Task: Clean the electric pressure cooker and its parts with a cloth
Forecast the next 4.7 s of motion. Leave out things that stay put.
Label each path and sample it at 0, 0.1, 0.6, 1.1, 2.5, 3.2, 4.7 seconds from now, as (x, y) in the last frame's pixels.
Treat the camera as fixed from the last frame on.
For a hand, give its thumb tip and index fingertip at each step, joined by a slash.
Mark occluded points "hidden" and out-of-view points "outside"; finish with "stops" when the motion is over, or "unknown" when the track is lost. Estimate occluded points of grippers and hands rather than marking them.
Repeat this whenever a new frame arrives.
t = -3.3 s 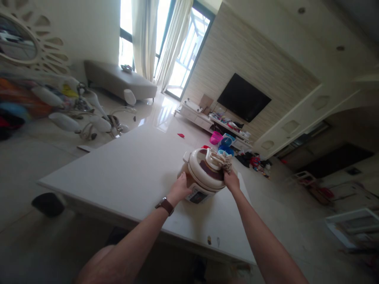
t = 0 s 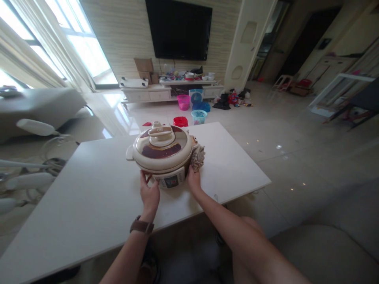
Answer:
cream and brown electric pressure cooker: (163, 155) (162, 156) (163, 155) (163, 155) (170, 161) (169, 160) (164, 158)
beige patterned cloth: (197, 158) (192, 169) (207, 158) (220, 172) (226, 172) stops
left hand: (158, 177)/(143, 167) (158, 177)/(142, 167) (163, 181)/(143, 169) (168, 182)/(145, 171) (171, 185)/(150, 173) (160, 181)/(145, 167) (170, 182)/(141, 167)
right hand: (189, 166)/(186, 164) (185, 174)/(181, 172) (212, 156)/(206, 156) (224, 156)/(221, 157) (201, 163)/(202, 166) (197, 163)/(202, 168) (179, 166)/(190, 162)

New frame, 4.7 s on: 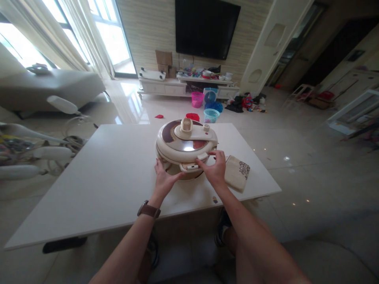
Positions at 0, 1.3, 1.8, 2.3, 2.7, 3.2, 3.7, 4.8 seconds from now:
cream and brown electric pressure cooker: (185, 148) (189, 145) (189, 141) (189, 141) (189, 141) (189, 141) (189, 143) (194, 141)
beige patterned cloth: (236, 173) (236, 173) (231, 172) (230, 171) (224, 180) hidden hidden (176, 138)
left hand: (184, 173)/(157, 155) (185, 170)/(158, 153) (187, 164)/(162, 149) (180, 172)/(178, 172) (198, 174)/(201, 178) unknown
right hand: (197, 158)/(208, 156) (204, 154)/(210, 151) (238, 159)/(245, 156) (236, 164)/(241, 165) (234, 171)/(232, 168) (218, 165)/(219, 162) (202, 154)/(202, 160) (201, 154)/(202, 162)

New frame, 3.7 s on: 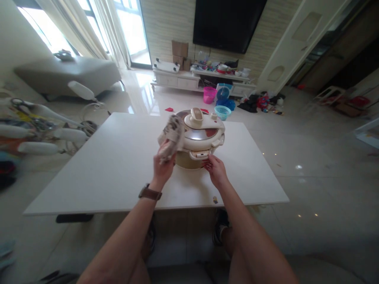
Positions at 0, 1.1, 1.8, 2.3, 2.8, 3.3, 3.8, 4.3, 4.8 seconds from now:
beige patterned cloth: hidden (183, 132) (161, 143) (173, 156) (173, 156) (166, 153) (181, 165) (168, 162) (183, 165)
right hand: (207, 153)/(206, 158) (206, 152)/(206, 161) (207, 152)/(206, 160) (205, 152)/(207, 159) (197, 151)/(198, 159) stops

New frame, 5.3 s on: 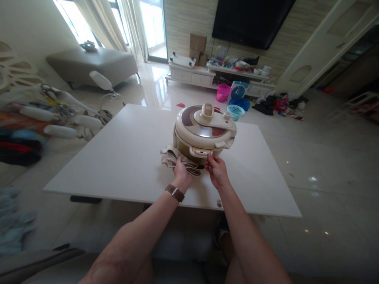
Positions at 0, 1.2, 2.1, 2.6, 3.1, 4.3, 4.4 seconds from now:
beige patterned cloth: (178, 160) (177, 135) (151, 132) hidden hidden (225, 127) (213, 136)
left hand: (180, 157)/(183, 154) (184, 148)/(178, 141) (154, 136)/(154, 131) unknown
right hand: (206, 152)/(208, 159) (207, 151)/(209, 161) (207, 152)/(208, 161) (214, 158)/(204, 163) unknown

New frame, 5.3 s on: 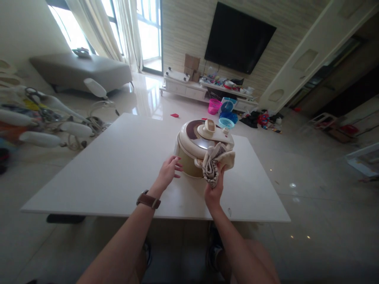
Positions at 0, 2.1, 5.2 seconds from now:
beige patterned cloth: (217, 162) hidden (220, 171)
left hand: (180, 158)/(183, 160) (190, 163)/(181, 146) (190, 164)/(181, 146)

